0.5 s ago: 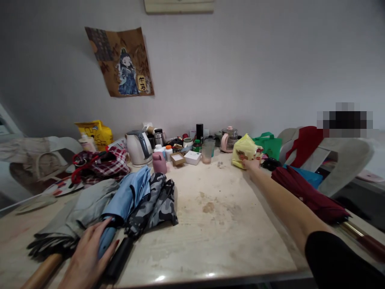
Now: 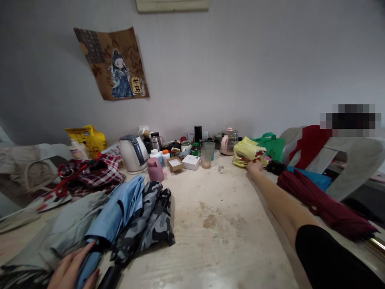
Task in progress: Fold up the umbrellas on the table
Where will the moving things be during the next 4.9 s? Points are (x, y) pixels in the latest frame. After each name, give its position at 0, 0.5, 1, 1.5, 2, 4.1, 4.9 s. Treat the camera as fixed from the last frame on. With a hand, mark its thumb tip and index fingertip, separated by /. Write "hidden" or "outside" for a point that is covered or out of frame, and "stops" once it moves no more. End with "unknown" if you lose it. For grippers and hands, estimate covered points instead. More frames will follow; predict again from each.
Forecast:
light blue umbrella: (117, 213) (116, 214) (126, 199) (188, 165) (207, 231) (219, 282) outside

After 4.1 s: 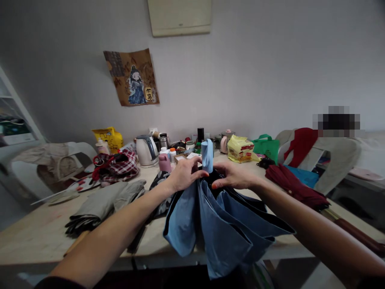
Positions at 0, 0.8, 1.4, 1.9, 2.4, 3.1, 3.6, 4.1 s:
light blue umbrella: (211, 221) (210, 228) (209, 237) (212, 234) (211, 230) (212, 230) (216, 225) (213, 229)
left hand: (212, 172)/(205, 167) (209, 189)/(207, 173) (213, 199)/(212, 186) (208, 201)/(204, 191) (205, 190)/(200, 177) (210, 187)/(209, 180) (216, 184)/(211, 181) (215, 191)/(209, 186)
right hand: (210, 186)/(201, 174) (206, 194)/(200, 162) (213, 203)/(207, 160) (212, 172)/(207, 167) (208, 179)/(202, 178) (206, 188)/(208, 189) (214, 192)/(217, 196) (213, 192)/(213, 195)

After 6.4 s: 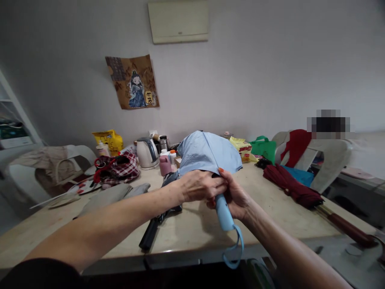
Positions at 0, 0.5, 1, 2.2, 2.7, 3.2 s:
light blue umbrella: (208, 158) (221, 152) (240, 145) (221, 149) (226, 155) (214, 170)
left hand: (216, 185)/(216, 188) (203, 194)/(213, 191) (176, 201)/(166, 179) (202, 172)/(200, 173) (191, 170)/(189, 169) (181, 147)/(181, 152)
right hand: (214, 169)/(213, 181) (230, 175)/(229, 189) (238, 174)/(243, 180) (249, 167)/(252, 179) (222, 179)/(226, 189) (235, 194)/(238, 208)

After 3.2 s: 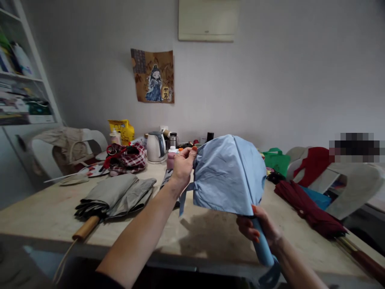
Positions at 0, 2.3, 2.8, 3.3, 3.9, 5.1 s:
light blue umbrella: (230, 177) hidden (265, 228) (256, 208) (248, 189) (226, 159)
left hand: (198, 147)/(196, 152) (186, 174)/(186, 175) (202, 175)/(201, 180) (200, 174)/(193, 157) (194, 157)/(196, 168) (201, 153)/(199, 151)

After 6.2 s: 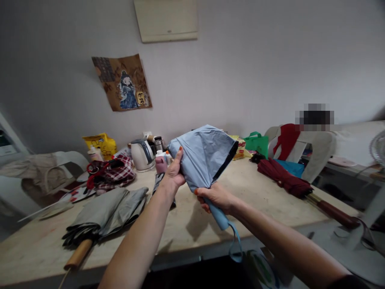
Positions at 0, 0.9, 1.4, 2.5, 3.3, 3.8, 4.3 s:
light blue umbrella: (202, 159) (183, 163) (180, 166) (189, 179) (196, 183) (198, 181) (182, 175)
left hand: (183, 147)/(184, 153) (171, 161)/(172, 160) (164, 163)/(171, 162) (172, 175)/(180, 168) (184, 179)/(188, 176) unknown

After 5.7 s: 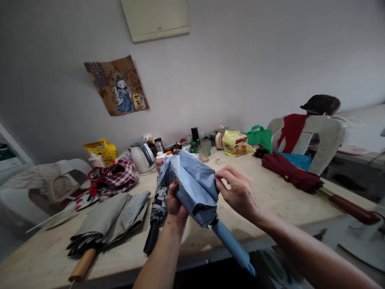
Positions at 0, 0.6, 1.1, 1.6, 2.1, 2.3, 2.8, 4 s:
light blue umbrella: (194, 186) (190, 183) (194, 185) (203, 188) (226, 211) (244, 228) (202, 190) (193, 179)
left hand: (178, 180)/(181, 178) (174, 180)/(177, 177) (180, 180)/(182, 177) (193, 180)/(193, 178) (222, 197)/(221, 185) (241, 214)/(237, 197) (191, 181)/(192, 180) (186, 169)/(185, 168)
right hand: (218, 177)/(216, 181) (216, 179)/(220, 163) (216, 170)/(216, 161) (207, 169)/(207, 163) (215, 195)/(188, 170) (216, 201)/(205, 195) (215, 154)/(214, 155) (216, 187)/(214, 182)

